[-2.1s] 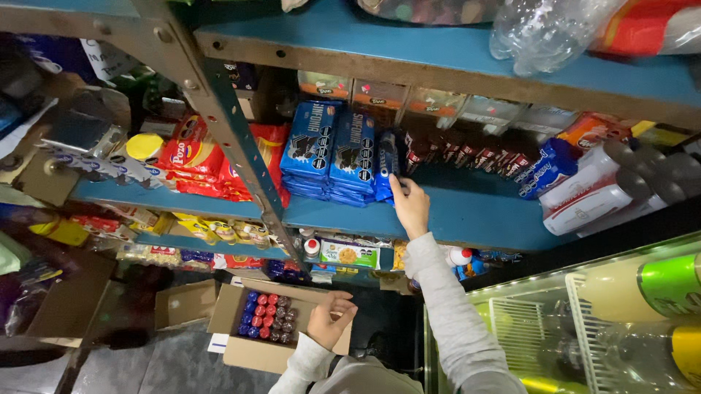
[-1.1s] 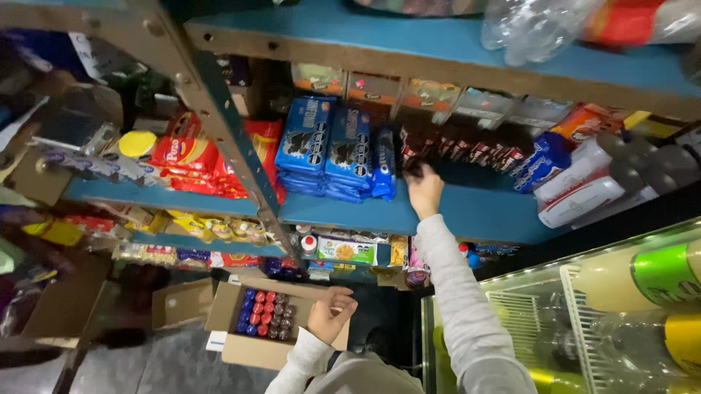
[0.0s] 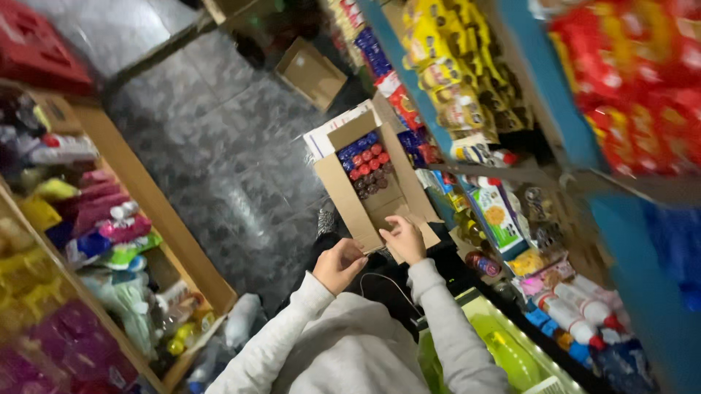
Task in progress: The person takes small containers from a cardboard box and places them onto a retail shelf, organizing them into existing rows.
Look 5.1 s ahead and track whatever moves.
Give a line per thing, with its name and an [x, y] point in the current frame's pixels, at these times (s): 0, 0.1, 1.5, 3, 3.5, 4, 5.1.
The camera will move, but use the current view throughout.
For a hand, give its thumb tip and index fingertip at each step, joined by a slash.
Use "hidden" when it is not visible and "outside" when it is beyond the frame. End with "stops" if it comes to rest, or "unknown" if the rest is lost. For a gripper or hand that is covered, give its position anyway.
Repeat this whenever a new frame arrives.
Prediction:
brown cookie tube: hidden hidden [376, 190] outside outside outside outside
brown cookie tube: hidden hidden [383, 187] [573, 357] [629, 373] [580, 334] [569, 317]
left hand: [364, 261]/[361, 249] [354, 258]/[351, 248] [347, 250]/[346, 248] [550, 389]/[584, 362] outside/[634, 388] [576, 368]/[576, 341] [558, 344]/[581, 309]
right hand: [381, 231]/[387, 219] [373, 221]/[380, 208] [371, 196]/[388, 184] outside outside outside outside

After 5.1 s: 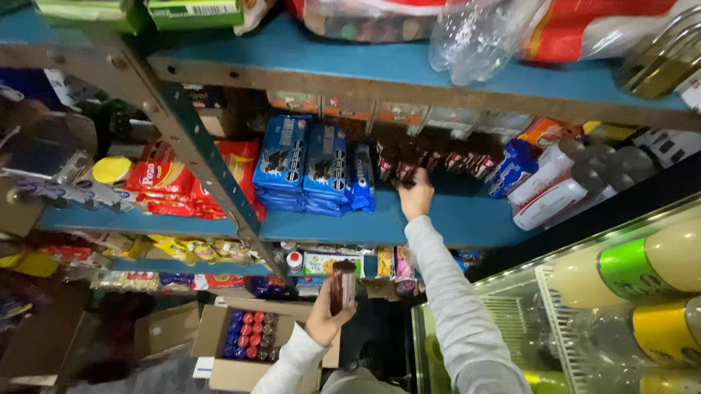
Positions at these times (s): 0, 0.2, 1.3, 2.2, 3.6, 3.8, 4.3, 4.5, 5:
brown cookie tube: [343, 286] [339, 277] [431, 179] [422, 173] hidden hidden hidden hidden hidden
brown cookie tube: hidden hidden hidden hidden [250, 363] [250, 363] [258, 364] [261, 365] [267, 365]
brown cookie tube: hidden hidden hidden hidden [241, 362] [241, 362] [251, 363] [254, 363] [262, 364]
left hand: [354, 303]/[346, 275] [356, 293]/[332, 264] [364, 315]/[362, 303] [346, 319]/[342, 308] outside outside outside stops
right hand: [393, 180]/[410, 170] [400, 193]/[413, 183] [418, 187]/[432, 180] [413, 186]/[429, 177] [260, 366]/[248, 358] [265, 367]/[250, 356] [274, 356]/[261, 355] [274, 356]/[262, 355] [277, 356]/[262, 362]

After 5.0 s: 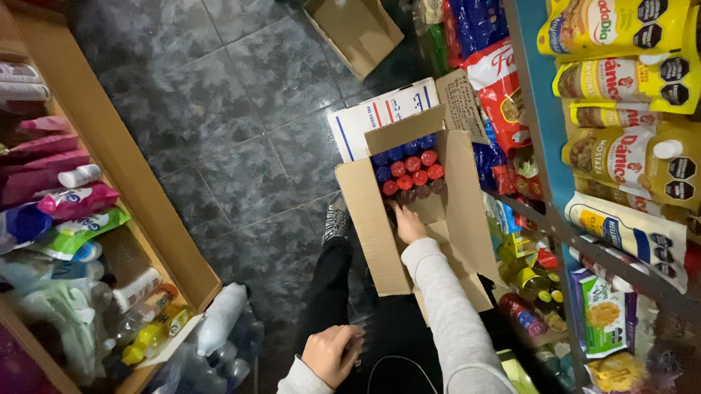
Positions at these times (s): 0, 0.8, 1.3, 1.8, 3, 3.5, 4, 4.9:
brown cookie tube: [394, 217] [424, 269] outside outside outside outside outside outside
brown cookie tube: [391, 206] [417, 246] outside outside outside outside outside outside
left hand: [359, 341]/[361, 333] [403, 359]/[387, 312] outside/[487, 365] outside outside outside outside outside
right hand: [407, 221]/[391, 201] [413, 283]/[415, 247] outside outside outside outside outside outside

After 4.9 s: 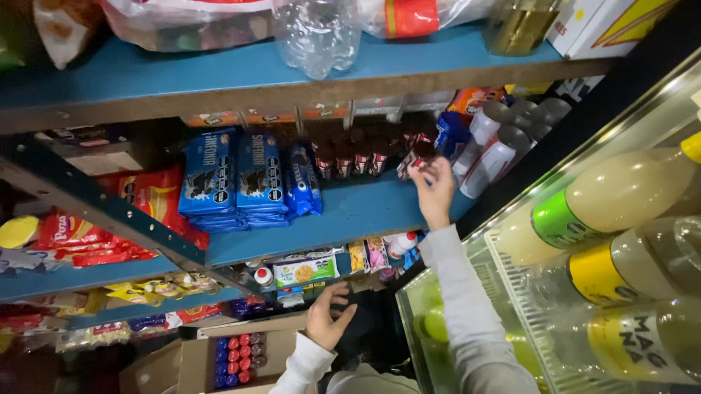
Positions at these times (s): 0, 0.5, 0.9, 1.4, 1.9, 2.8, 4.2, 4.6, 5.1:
brown cookie tube: [415, 163] [400, 155] [386, 160] stops
brown cookie tube: hidden hidden hidden hidden hidden [225, 366] [180, 376] [176, 373] [261, 335]
brown cookie tube: hidden hidden hidden hidden hidden [246, 369] [225, 373] [224, 375] [272, 325]
left hand: [354, 304]/[346, 283] [342, 305]/[337, 290] [343, 310]/[339, 297] [304, 343]/[300, 332] outside outside outside [220, 390]/[210, 348] [285, 345]/[290, 317]
right hand: [412, 168]/[429, 158] [392, 159]/[404, 147] [392, 172]/[410, 154] [321, 278]/[324, 274] [243, 377]/[241, 367] [244, 377]/[246, 350] [238, 375]/[218, 361] [252, 370]/[220, 368] [304, 342]/[288, 292]

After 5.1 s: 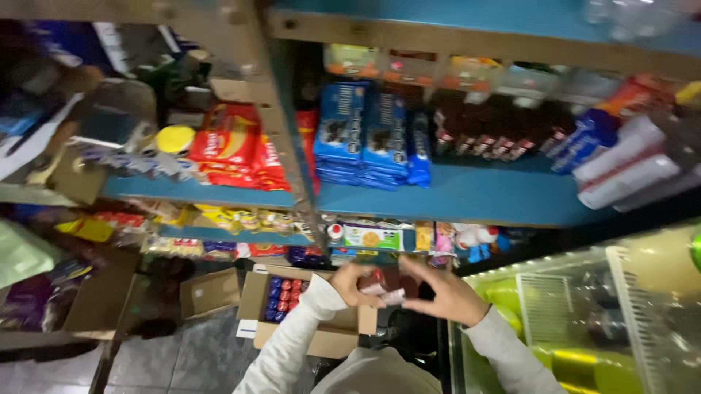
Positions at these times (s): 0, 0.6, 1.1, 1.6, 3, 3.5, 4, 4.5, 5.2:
brown cookie tube: [391, 291] [467, 243] [515, 233] [543, 155] [539, 146] stops
brown cookie tube: [375, 283] [442, 256] [444, 247] [447, 249] [446, 245] [507, 223] [553, 157] stops
left hand: [384, 305]/[389, 280] [456, 278]/[436, 256] [450, 263]/[447, 244] [453, 266]/[446, 241] [450, 265]/[430, 234] [472, 272]/[456, 246] [456, 285]/[452, 272] [449, 285]/[446, 273] [440, 289]/[438, 278]
right hand: [406, 308]/[399, 256] [468, 255]/[468, 239] [504, 236]/[512, 223] [527, 160]/[548, 152] [465, 235]/[468, 228] [492, 225]/[504, 218] [539, 159]/[561, 156] [532, 164]/[552, 166] [530, 171]/[540, 173]

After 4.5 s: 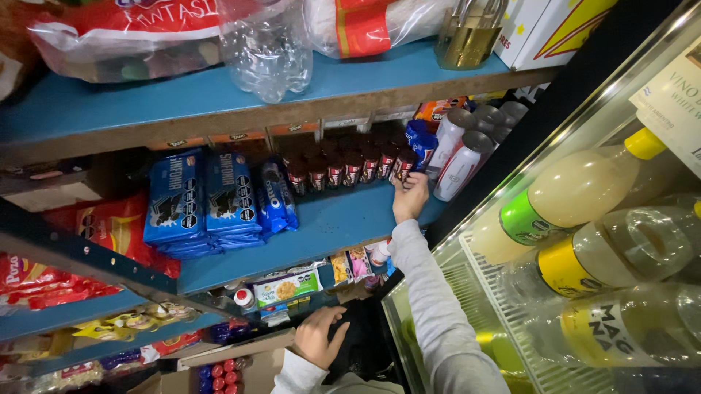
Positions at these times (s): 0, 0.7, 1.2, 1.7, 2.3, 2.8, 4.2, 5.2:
brown cookie tube: [244, 362] [244, 362] [244, 362] [244, 362] [244, 362] [246, 371] outside outside
left hand: [348, 321]/[345, 308] [339, 328]/[338, 316] [275, 380]/[271, 370] outside outside outside outside outside
right hand: [395, 177]/[409, 176] [390, 187]/[399, 186] [276, 339]/[277, 334] outside [242, 379]/[233, 365] [237, 381]/[241, 367] outside outside

